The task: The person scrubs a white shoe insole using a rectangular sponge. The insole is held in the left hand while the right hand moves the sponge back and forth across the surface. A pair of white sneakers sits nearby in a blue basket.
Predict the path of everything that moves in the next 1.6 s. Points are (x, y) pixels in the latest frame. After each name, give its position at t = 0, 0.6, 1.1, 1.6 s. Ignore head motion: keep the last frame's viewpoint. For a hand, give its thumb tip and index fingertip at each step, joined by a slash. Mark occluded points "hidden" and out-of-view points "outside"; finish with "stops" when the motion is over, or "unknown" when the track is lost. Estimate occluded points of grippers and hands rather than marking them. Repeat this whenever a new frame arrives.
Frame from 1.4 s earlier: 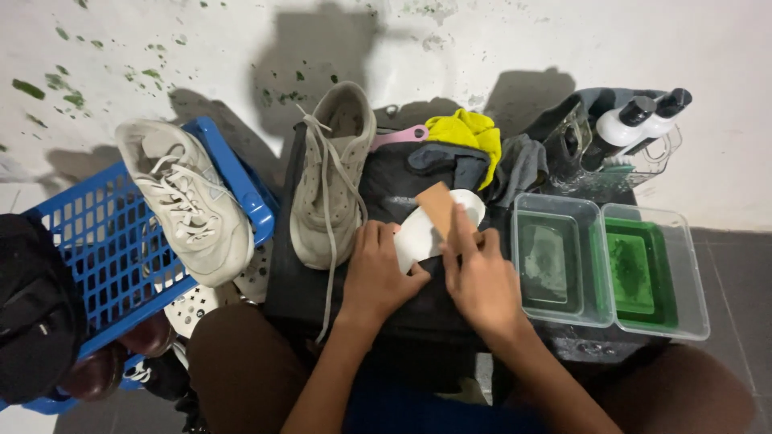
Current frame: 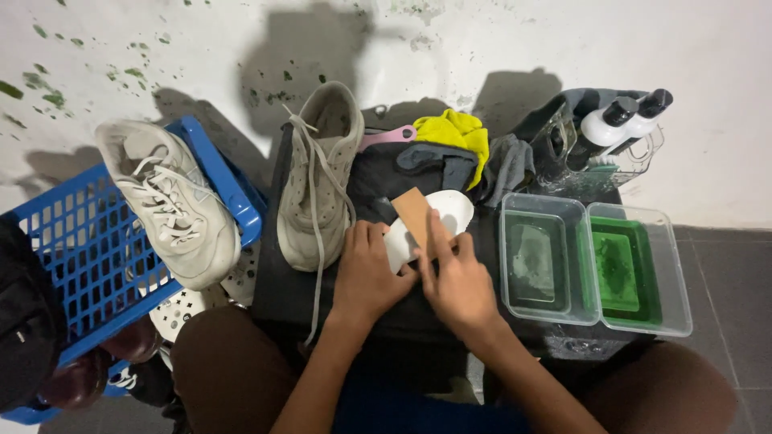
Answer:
tan rectangular sponge: (416, 218) (437, 217) (442, 219) (435, 222)
right hand: (421, 251)/(438, 212) (429, 253)/(446, 211) (436, 254)/(455, 215) (433, 260)/(452, 218)

